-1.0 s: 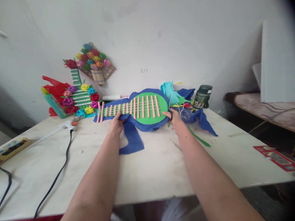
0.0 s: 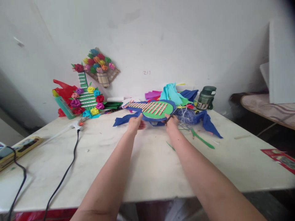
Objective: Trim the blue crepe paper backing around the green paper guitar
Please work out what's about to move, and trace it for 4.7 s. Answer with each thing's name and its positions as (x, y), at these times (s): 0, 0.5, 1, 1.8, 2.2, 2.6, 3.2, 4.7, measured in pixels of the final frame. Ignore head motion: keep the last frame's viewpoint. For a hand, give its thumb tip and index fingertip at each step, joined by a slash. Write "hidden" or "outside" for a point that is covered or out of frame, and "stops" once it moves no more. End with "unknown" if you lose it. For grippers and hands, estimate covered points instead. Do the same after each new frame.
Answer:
green paper guitar with blue backing: (151, 109) (146, 112) stops
black-handled scissors: (171, 115) (165, 118) (166, 116) (157, 131) (154, 130) (152, 130) (153, 130) (147, 131)
right hand: (165, 114)/(167, 115) (158, 117)/(160, 118) (161, 118)/(165, 120) (152, 133)/(157, 137) (146, 130)/(153, 135) (144, 130)/(151, 135) (145, 131)/(151, 134) (139, 132)/(147, 134)

